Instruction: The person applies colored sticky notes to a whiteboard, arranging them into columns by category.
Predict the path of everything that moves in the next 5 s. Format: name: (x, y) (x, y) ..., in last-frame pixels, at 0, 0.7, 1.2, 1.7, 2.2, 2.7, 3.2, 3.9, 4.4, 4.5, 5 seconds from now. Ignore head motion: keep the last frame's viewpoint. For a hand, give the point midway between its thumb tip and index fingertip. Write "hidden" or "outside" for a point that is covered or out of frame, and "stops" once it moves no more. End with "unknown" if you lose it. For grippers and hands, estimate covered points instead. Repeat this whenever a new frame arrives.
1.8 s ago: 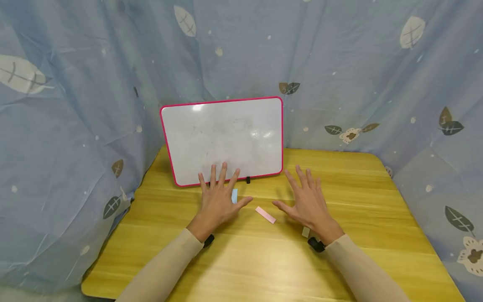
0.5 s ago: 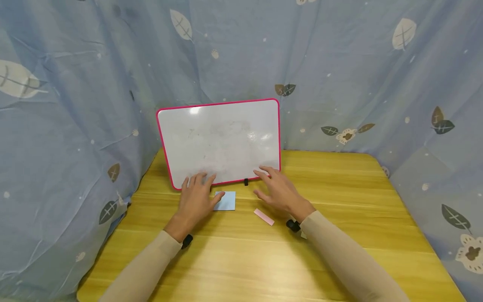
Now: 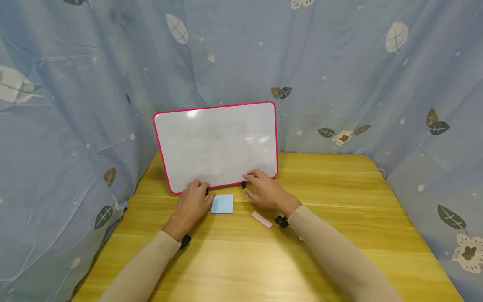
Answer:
pink-framed whiteboard on black stand: (218, 148) (218, 148) (219, 148) (220, 147) (228, 147) (240, 148) (247, 149) (256, 151) stops
left hand: (209, 192) (205, 192) (204, 191) (207, 191) (211, 190) (220, 190) (226, 191) (233, 194) stops
right hand: (241, 185) (237, 188) (238, 188) (240, 188) (246, 188) (254, 190) (261, 191) (268, 194) (270, 196) stops

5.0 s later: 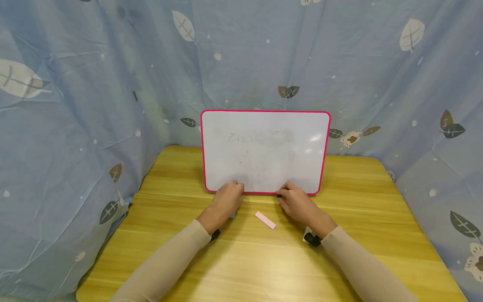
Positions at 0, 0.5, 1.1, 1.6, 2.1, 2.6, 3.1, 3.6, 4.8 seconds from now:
blue sticky note pad: (233, 216) (233, 216) (236, 206) (232, 208) (235, 211) (237, 211) (240, 214) stops
left hand: (239, 197) (240, 197) (233, 208) (226, 213) (229, 214) (230, 217) (230, 220) (230, 223) (229, 215)
right hand: (275, 198) (275, 198) (275, 198) (267, 202) (261, 206) (245, 216) (239, 222) (237, 220) (237, 215)

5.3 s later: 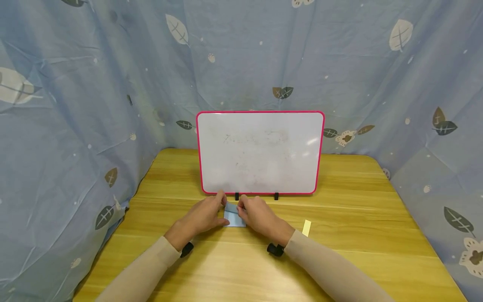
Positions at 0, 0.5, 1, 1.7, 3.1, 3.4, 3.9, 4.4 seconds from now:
blue sticky note: (232, 208) (235, 205) (236, 202) (241, 193) (248, 159) (246, 152) (242, 143) (238, 134)
left hand: (224, 215) (227, 219) (227, 220) (228, 220) (230, 198) (228, 177) (220, 142) (219, 120)
right hand: (236, 210) (238, 206) (239, 202) (245, 193) (254, 167) (251, 160) (244, 151) (238, 142)

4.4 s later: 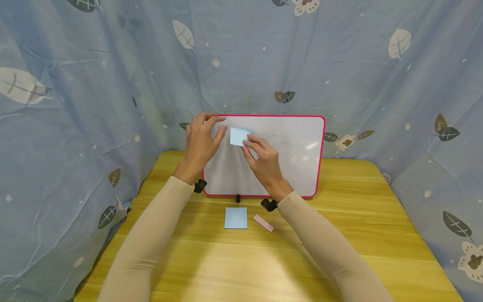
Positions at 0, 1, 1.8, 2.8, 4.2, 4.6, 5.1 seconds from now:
right hand: (241, 144) (234, 137) (233, 141) (226, 139) (245, 139) (245, 140) (250, 144)

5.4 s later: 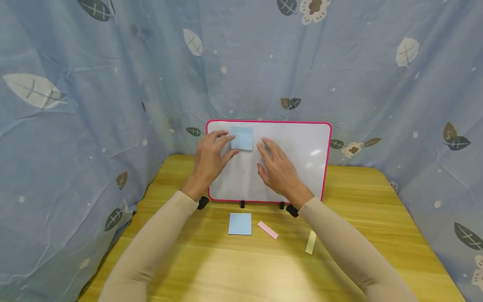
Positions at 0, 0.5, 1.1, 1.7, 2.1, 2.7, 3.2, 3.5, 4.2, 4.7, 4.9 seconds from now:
left hand: (234, 145) (238, 158) (239, 168) (239, 182) (239, 192) (239, 211) (237, 223) (235, 227) stops
right hand: (257, 154) (257, 162) (258, 168) (258, 174) (258, 179) (255, 186) (252, 193) (251, 196) (247, 209) (241, 225) (238, 228)

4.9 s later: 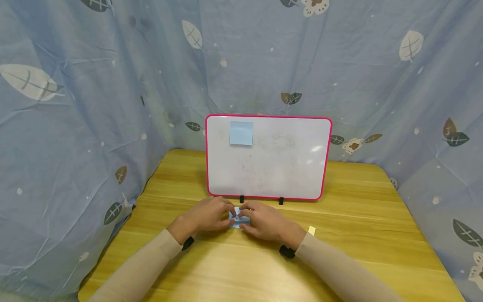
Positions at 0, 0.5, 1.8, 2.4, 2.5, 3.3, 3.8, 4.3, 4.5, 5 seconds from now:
blue sticky note: hidden (237, 216) (237, 210) (237, 208) (238, 207) (240, 205) stops
right hand: (237, 224) (237, 220) (241, 211) (242, 208) (242, 207) (243, 206) (244, 205) (244, 204) stops

